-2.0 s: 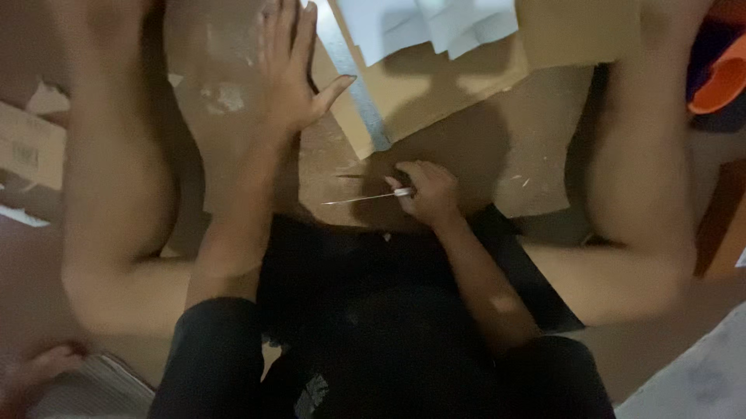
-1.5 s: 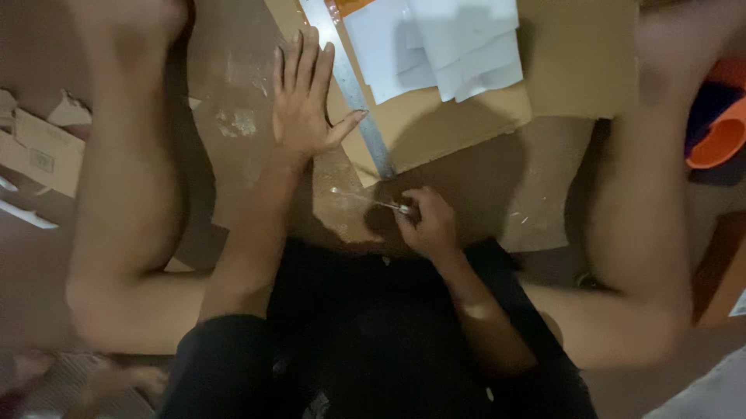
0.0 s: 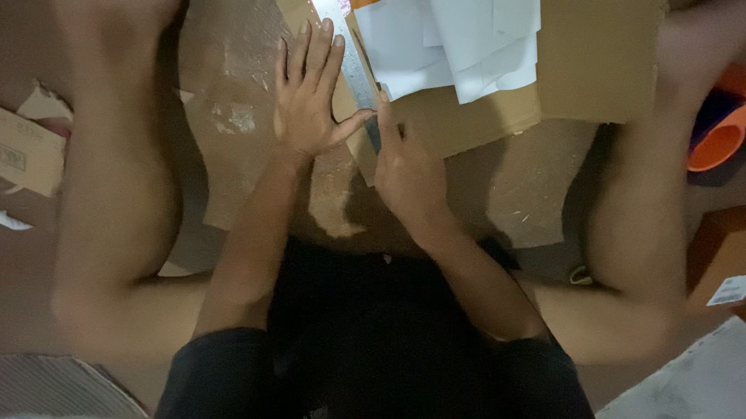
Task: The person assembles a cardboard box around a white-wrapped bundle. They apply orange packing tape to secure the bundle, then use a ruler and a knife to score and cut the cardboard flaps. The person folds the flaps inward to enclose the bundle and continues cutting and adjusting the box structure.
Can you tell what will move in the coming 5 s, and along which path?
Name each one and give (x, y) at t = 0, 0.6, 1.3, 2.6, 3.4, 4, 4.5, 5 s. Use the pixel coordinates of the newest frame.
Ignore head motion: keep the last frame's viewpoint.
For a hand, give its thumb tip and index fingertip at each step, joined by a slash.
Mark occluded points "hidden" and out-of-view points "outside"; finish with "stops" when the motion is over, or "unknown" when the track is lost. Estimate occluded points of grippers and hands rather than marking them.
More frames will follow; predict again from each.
small knife with silver handle: (374, 84) (371, 77) (381, 112) (435, 179) (381, 86) stops
right hand: (388, 141)/(385, 93) (377, 135)/(379, 88) (392, 172)/(393, 127) (440, 221)/(447, 192) (389, 144)/(392, 94) (384, 134)/(387, 91) stops

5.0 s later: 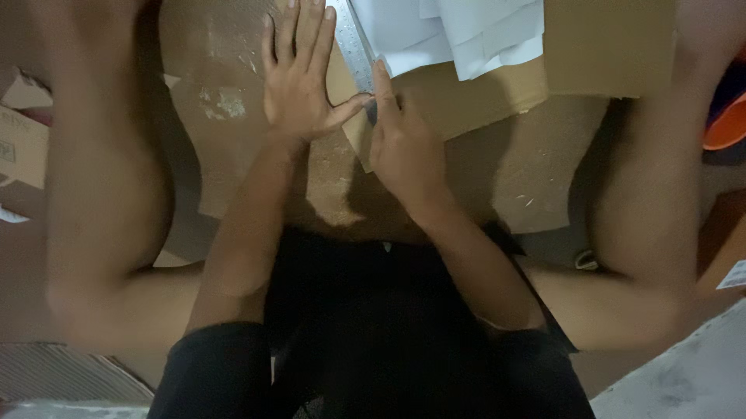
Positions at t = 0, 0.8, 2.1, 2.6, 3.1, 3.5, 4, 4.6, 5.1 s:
small knife with silver handle: (372, 54) hidden (386, 97) (395, 127) (403, 155) (404, 171) (408, 185) (454, 214) (478, 211)
steel ruler: (359, 63) (359, 63) (359, 63) (359, 63) (359, 63) (359, 63) (359, 63) (359, 63) (350, 35)
right hand: (380, 114)/(384, 64) (395, 102)/(387, 59) (400, 152)/(400, 104) (407, 186)/(407, 137) (414, 212)/(415, 170) (414, 225)/(415, 187) (418, 239)/(420, 203) (477, 218)/(474, 207) (365, 141)/(397, 129)

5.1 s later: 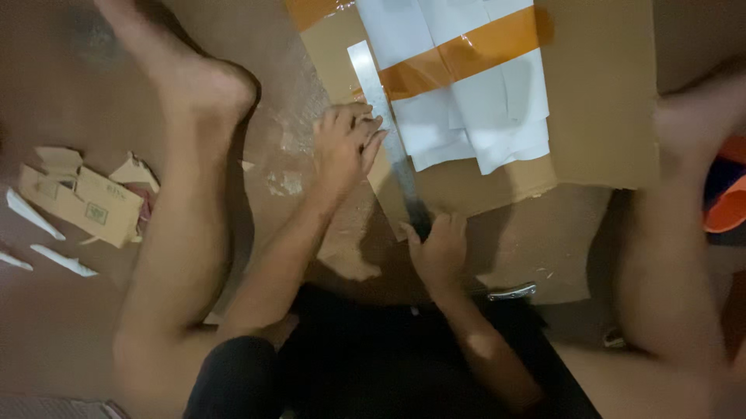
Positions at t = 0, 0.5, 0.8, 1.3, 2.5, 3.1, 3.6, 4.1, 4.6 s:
steel ruler: (389, 137) (392, 138) (377, 150) (332, 69) (350, 46) (353, 42) (351, 18) (354, 20) (352, 30)
left hand: (385, 138)/(377, 117) (390, 129)/(367, 45) (362, 119)/(306, 62) (322, 67)/(315, 50) (346, 53)/(327, 9) (355, 52)/(332, 5) (359, 45)/outside (359, 45)/outside (355, 51)/outside
right hand: (403, 226)/(432, 217) (410, 222)/(433, 216) (405, 241)/(411, 233) (350, 162)/(373, 136) (320, 159)/(359, 111) (323, 157)/(362, 111) (329, 153)/(364, 102) stops

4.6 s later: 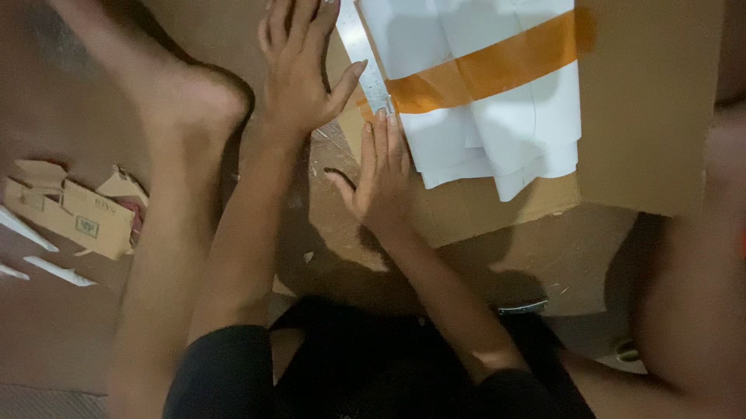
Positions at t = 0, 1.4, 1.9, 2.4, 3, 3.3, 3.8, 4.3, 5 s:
small knife with silver handle: (516, 308) (494, 311) (508, 316) (505, 328) (376, 67) (375, 33) (370, 38) (374, 52) (384, 70)
left hand: (360, 62)/(335, 2) (376, 80)/outside unknown
right hand: (328, 174)/(371, 124) (517, 316)/(524, 300) (540, 318)/(533, 298) (531, 335)/(546, 324) (417, 126)/(417, 71) (416, 110)/(411, 37) (412, 120)/(404, 43) (399, 110)/(401, 43) (409, 153)/(400, 92)

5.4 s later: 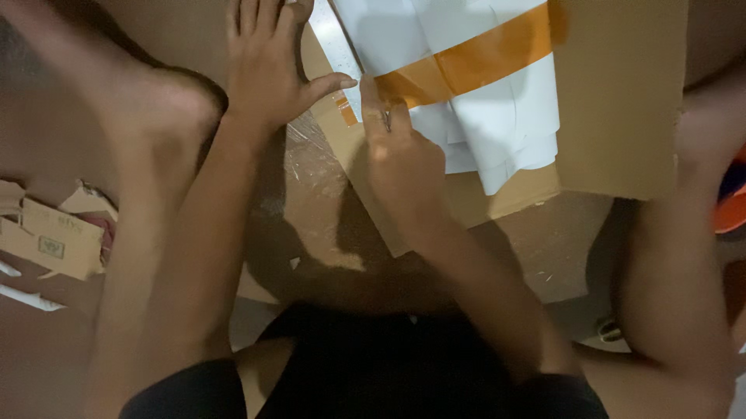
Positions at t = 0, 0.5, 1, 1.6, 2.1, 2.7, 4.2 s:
small knife with silver handle: (356, 58) (353, 54) (359, 63) (369, 85) outside outside (437, 319)
steel ruler: (335, 44) (335, 44) (335, 44) (335, 44) (335, 44) (335, 44) (322, 121)
left hand: (345, 87)/(303, 4) (344, 88)/(309, 10) (346, 84)/(308, 1) (352, 68)/outside (352, 68)/outside (352, 58)/outside (301, 96)/(284, 99)
right hand: (387, 138)/(376, 83) (387, 123)/(374, 67) (387, 135)/(381, 73) (411, 174)/(398, 112) (346, 73)/outside (350, 52)/outside (447, 305)/(465, 280)

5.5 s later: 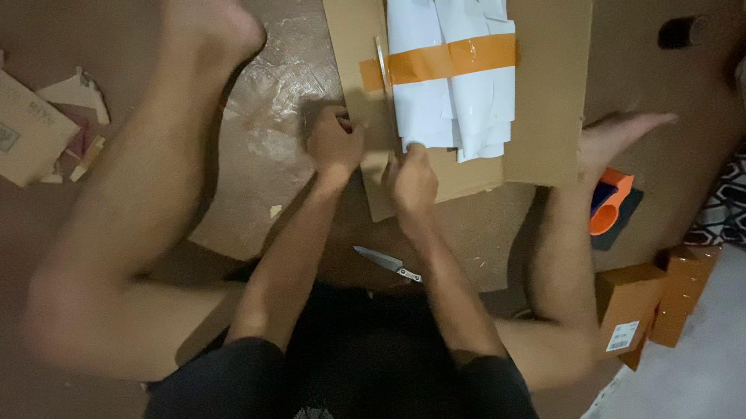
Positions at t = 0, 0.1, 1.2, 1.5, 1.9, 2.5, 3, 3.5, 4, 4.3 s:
steel ruler: (387, 95) (389, 102) (395, 98) (396, 101) (396, 97) (393, 97) (383, 71) (382, 16) outside outside
left hand: (365, 123)/(345, 114) (365, 122)/(348, 115) (361, 120)/(352, 110) (359, 120)/(351, 110) (359, 119)/(351, 108) (362, 120)/(352, 109) (353, 69)/(335, 56) (351, 63)/(339, 53) (354, 63)/(342, 50) (357, 57)/(343, 46)
right hand: (393, 154)/(408, 149) (399, 159)/(409, 157) (402, 159)/(416, 165) (406, 166)/(413, 169) (407, 159)/(414, 167) (410, 159)/(413, 161) (399, 148)/(404, 132) (385, 104)/(395, 87) (388, 75)/(393, 67) (387, 74)/(394, 67)

